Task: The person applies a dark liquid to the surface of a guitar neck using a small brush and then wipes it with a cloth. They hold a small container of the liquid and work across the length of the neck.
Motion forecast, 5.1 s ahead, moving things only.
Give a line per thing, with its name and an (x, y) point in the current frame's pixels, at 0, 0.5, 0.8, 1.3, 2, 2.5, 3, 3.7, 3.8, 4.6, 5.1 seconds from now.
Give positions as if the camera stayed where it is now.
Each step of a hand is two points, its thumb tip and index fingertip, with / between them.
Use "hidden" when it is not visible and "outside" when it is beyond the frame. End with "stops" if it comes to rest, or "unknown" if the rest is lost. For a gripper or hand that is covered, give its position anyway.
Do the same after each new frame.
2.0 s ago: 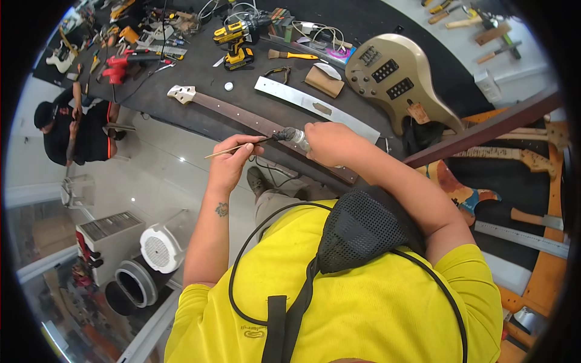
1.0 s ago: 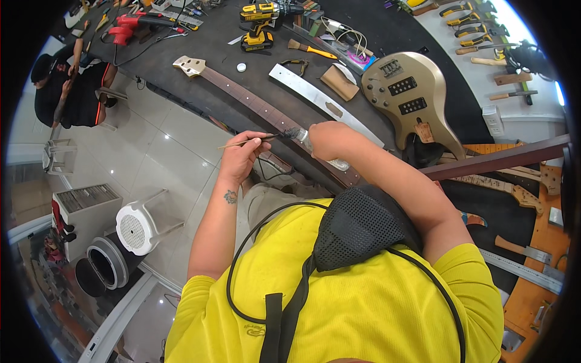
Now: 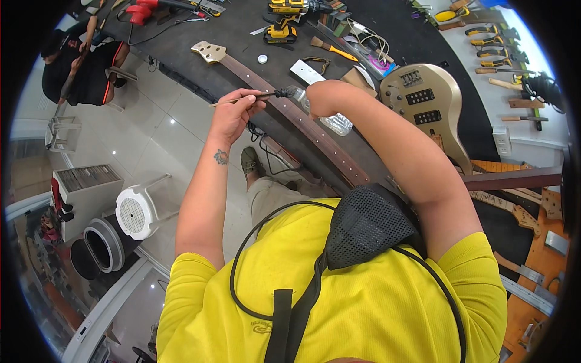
small wooden-handled brush with black bristles: (251, 99) (248, 99) (249, 104) (249, 105) (251, 113) (245, 85) (227, 85) (212, 72) (235, 91) (239, 94) (241, 110)
small clear plastic bottle: (321, 111) (317, 107) (317, 110) hidden hidden (305, 106) (322, 107) (344, 125) (343, 125) (330, 123) (324, 127)
left hand: (252, 94)/(260, 90) (247, 95)/(254, 90) (248, 99)/(255, 96) (248, 100)/(255, 96) (249, 109)/(256, 106) (251, 82)/(259, 79) (220, 85)/(225, 80) (215, 72)/(216, 67) (235, 88)/(236, 83) (239, 89)/(240, 85) (242, 105)/(245, 100)

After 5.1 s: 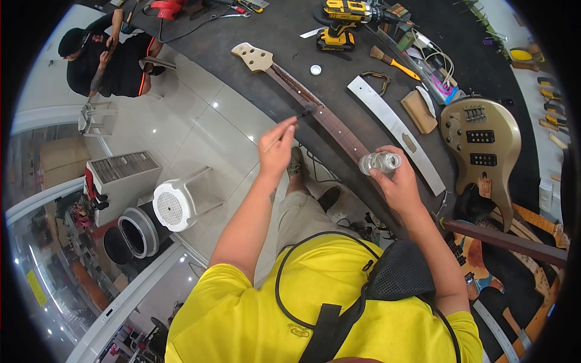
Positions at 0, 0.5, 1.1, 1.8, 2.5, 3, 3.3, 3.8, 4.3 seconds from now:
small wooden-handled brush with black bristles: (290, 129) (255, 99) (259, 97) (250, 101) (280, 106) (303, 125) (250, 79) (267, 87) (277, 102)
small clear plastic bottle: (379, 163) (374, 159) (374, 161) (369, 164) (367, 167) (369, 167) (369, 163) (369, 163) (377, 165)
left hand: (290, 124)/(293, 116) (254, 98)/(256, 91) (260, 100)/(260, 94) (249, 98)/(251, 92) (277, 105)/(279, 98) (300, 126)/(302, 119) (250, 75)/(253, 68) (269, 90)/(272, 84) (282, 99)/(284, 92)
right hand: (373, 169)/(382, 149) (368, 167)/(376, 145) (369, 169)/(376, 147) (363, 174)/(370, 150) (361, 175)/(369, 151) (363, 176)/(371, 154) (362, 173)/(370, 150) (362, 172)/(371, 149) (369, 175)/(379, 152)

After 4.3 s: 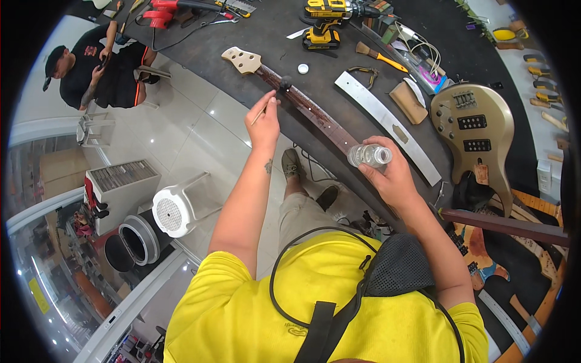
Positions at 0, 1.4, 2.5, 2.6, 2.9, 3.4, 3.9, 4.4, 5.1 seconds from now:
small wooden-handled brush with black bristles: (271, 102) (324, 167) (289, 129) (280, 126) (321, 173) (289, 129) (257, 101) (246, 89) (302, 132)
left hand: (275, 98)/(276, 92) (324, 161)/(326, 150) (298, 142)/(299, 132) (291, 134)/(292, 124) (319, 167)/(322, 157) (286, 130)/(288, 120) (257, 104)/(258, 97) (251, 90)/(252, 85) (301, 128)/(303, 119)

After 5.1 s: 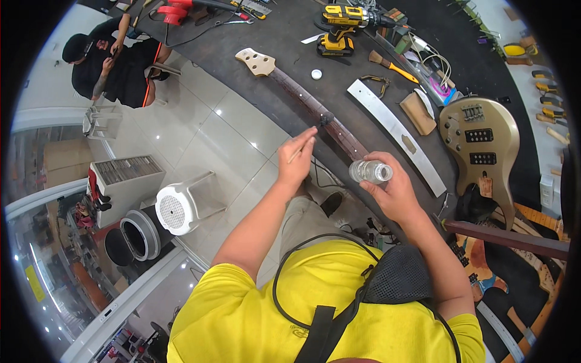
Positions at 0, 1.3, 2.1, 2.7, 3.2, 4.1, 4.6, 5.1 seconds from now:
small wooden-handled brush with black bristles: (310, 138) (251, 85) (331, 174) (352, 187) (335, 167) (338, 181) (327, 174) (347, 152)
small clear plastic bottle: (369, 172) (368, 169) (383, 164) (418, 171) (415, 179) (395, 174) (385, 178) (389, 151)
left hand: (309, 134)/(311, 124) (260, 84)/(260, 77) (329, 169)/(331, 160) (350, 181)/(353, 172) (343, 169)/(347, 158) (342, 181)/(352, 169) (328, 170)/(337, 164) (356, 152)/(363, 143)
right hand: (364, 182)/(371, 157) (363, 179)/(370, 156) (375, 175)/(384, 151) (410, 177)/(422, 155) (403, 186)/(414, 162) (390, 184)/(400, 160) (389, 185)/(394, 166) (382, 161)/(393, 139)

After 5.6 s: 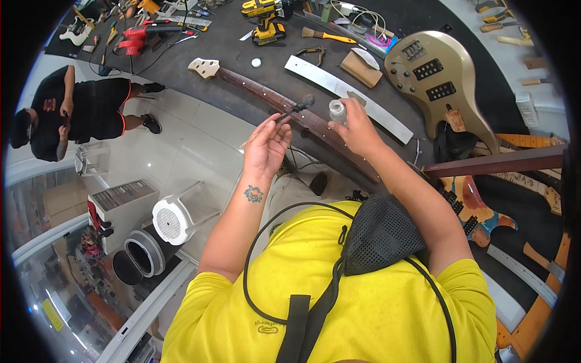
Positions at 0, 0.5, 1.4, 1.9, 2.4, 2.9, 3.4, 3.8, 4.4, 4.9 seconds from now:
small wooden-handled brush with black bristles: (278, 123) (308, 152) (317, 145) (303, 138) (273, 134) (255, 123) (282, 120) (284, 123) (335, 171) (281, 150)
small clear plastic bottle: (339, 113) (361, 122) (372, 129) (371, 129) (370, 128) (364, 128) (371, 124) (386, 124) (392, 122) (390, 119)
left hand: (271, 119)/(279, 112) (305, 146)/(306, 137) (313, 143)/(315, 136) (300, 135)/(302, 128) (281, 137)/(282, 131) (260, 123)/(261, 116) (282, 125)/(283, 118) (294, 126)/(294, 119) (332, 163)/(335, 155) (283, 146)/(285, 139)
right hand: (333, 122)/(340, 101) (356, 127)/(363, 108) (369, 134)/(374, 115) (367, 135)/(373, 114) (365, 133)/(371, 112) (359, 135)/(364, 114) (364, 130)/(370, 109) (380, 129)/(388, 111) (386, 125)/(395, 107) (385, 125)/(390, 104)

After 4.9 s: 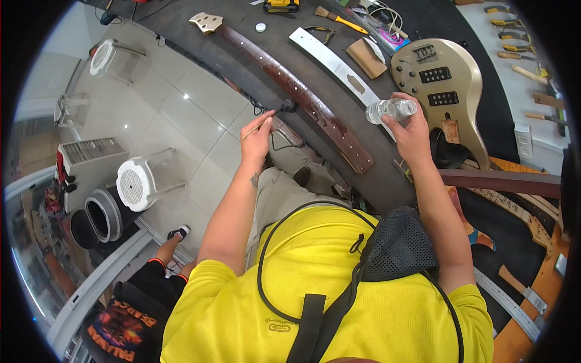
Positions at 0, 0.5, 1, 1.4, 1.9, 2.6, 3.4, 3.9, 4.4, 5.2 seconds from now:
small wooden-handled brush with black bristles: (266, 121) (269, 124) (294, 131) (285, 131) (312, 152) (324, 145) (333, 150) (319, 143) (255, 118) (264, 122)
small clear plastic bottle: (390, 110) (392, 122) (390, 128) (390, 130) (385, 129) (390, 130) (396, 133) (400, 133) (394, 136) (386, 133)
left hand: (269, 116)/(272, 110) (270, 120)/(275, 115) (302, 140)/(303, 132) (295, 134)/(297, 126) (310, 152)/(313, 142) (321, 144)/(322, 137) (331, 145)/(332, 137) (333, 148)/(334, 140) (261, 115)/(263, 108) (266, 119)/(268, 114)
right hand: (384, 114)/(394, 96) (386, 126)/(395, 108) (384, 132)/(394, 115) (384, 136)/(394, 118) (380, 133)/(390, 115) (384, 135)/(396, 118) (391, 138)/(403, 121) (393, 138)/(405, 121) (389, 139)/(399, 123) (380, 137)/(391, 120)

